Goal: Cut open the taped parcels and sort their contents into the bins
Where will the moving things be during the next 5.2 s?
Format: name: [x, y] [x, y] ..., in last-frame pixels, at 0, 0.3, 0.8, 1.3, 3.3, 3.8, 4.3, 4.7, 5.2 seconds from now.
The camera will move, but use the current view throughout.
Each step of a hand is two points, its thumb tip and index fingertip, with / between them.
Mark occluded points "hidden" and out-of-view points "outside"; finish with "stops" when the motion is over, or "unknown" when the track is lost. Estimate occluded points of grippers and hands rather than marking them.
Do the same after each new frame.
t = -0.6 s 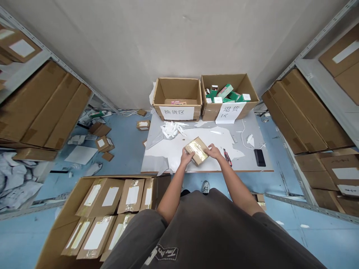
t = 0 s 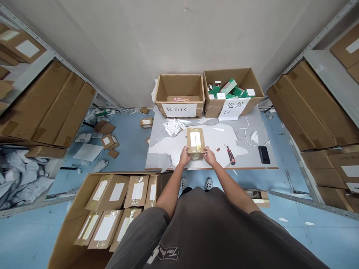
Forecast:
right hand: [203, 155]/[202, 150] [203, 159]/[203, 154] [203, 159]/[203, 148] [201, 153]/[204, 146] [203, 158]/[204, 145] [202, 146]/[202, 142] [203, 154]/[206, 151] [207, 145]/[207, 143] [201, 153]/[204, 140]

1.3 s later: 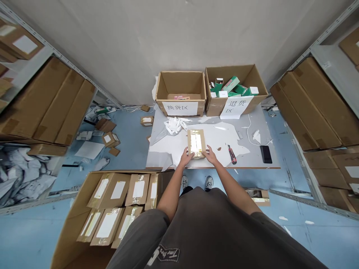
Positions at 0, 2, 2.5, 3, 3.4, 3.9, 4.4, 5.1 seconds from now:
left hand: [194, 153]/[187, 147] [196, 158]/[191, 145] [195, 148]/[193, 143] [193, 155]/[190, 148] [189, 145]/[188, 143] [194, 153]/[187, 140] [195, 159]/[190, 145] [196, 157]/[193, 147]
right hand: [202, 152]/[206, 145] [204, 157]/[205, 144] [203, 145]/[203, 141] [204, 154]/[207, 151] [208, 145]/[208, 142] [202, 153]/[205, 140] [199, 158]/[202, 146] [234, 156]/[236, 152]

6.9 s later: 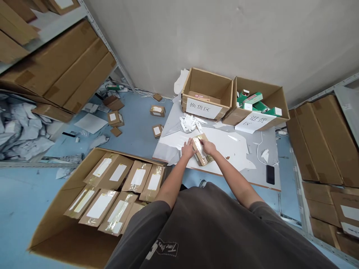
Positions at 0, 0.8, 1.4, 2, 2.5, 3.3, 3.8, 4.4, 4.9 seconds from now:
red and black utility knife: [203, 144] [212, 160] [215, 165] [230, 164] [225, 162] [223, 163] [223, 169] [225, 163] [222, 159]
left hand: [198, 151]/[194, 139] [198, 149]/[193, 138] [197, 150]/[193, 138] [201, 160]/[209, 154] [206, 163]/[211, 153] [206, 163]/[211, 154] [206, 164]/[210, 153] [206, 153]/[209, 147] [208, 153]/[211, 148]
right hand: [201, 146]/[201, 140] [212, 163]/[210, 159] [217, 171]/[213, 162] [229, 168]/[227, 159] [226, 165]/[223, 159] [223, 164]/[218, 159] [221, 169]/[218, 165] [223, 163]/[221, 161] [223, 162]/[220, 159]

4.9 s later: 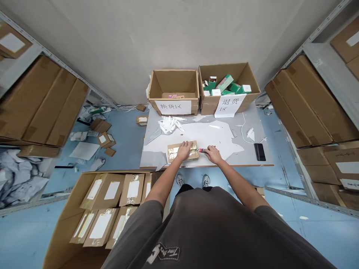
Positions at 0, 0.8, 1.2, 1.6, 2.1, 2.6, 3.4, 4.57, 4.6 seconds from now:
red and black utility knife: [204, 151] [204, 150] [205, 147] [211, 148] [203, 148] [200, 147] [200, 152] stops
left hand: [189, 149]/[192, 143] [191, 151]/[191, 145] [190, 152]/[190, 144] [190, 151]/[189, 144] [183, 147]/[176, 143] [182, 158]/[186, 147] [187, 158]/[189, 149] [187, 160]/[189, 150] [187, 161]/[189, 150]
right hand: [206, 153]/[204, 151] [206, 153]/[203, 151] [208, 150]/[205, 147] [213, 150]/[211, 147] [203, 146]/[203, 146] [199, 144]/[199, 144] [202, 153]/[201, 152] [202, 153]/[201, 154] [202, 153]/[201, 155]

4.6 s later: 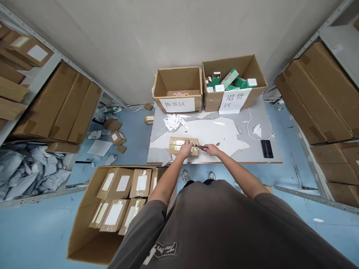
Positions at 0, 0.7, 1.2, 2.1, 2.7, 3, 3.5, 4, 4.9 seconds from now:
red and black utility knife: [203, 148] [204, 149] [206, 149] [208, 150] [206, 153] [210, 149] [207, 149] [204, 147] [204, 144]
left hand: [190, 156]/[193, 146] [193, 156]/[194, 146] [193, 156]/[194, 146] [192, 157]/[193, 147] [191, 157]/[192, 146] [192, 146]/[192, 141] [193, 146]/[195, 139] [193, 146]/[195, 142] [193, 147]/[194, 145]

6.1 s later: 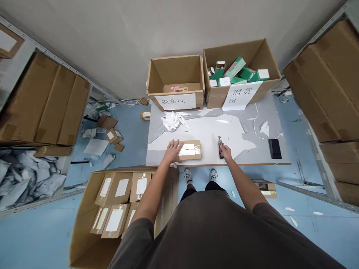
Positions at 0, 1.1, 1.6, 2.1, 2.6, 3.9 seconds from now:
small taped cardboard parcel: [187, 150] [189, 150] [197, 148] [196, 148] [191, 142] [186, 147]
red and black utility knife: [220, 148] [219, 150] [219, 150] [219, 150] [219, 150] [207, 136]
left hand: [181, 163]/[183, 143] [183, 160]/[183, 143] [190, 154]/[184, 146] unknown
right hand: [219, 143]/[220, 148] [200, 152]/[197, 140] [202, 153]/[208, 142] [199, 159]/[206, 148] [193, 158]/[192, 147] [206, 141]/[208, 138]

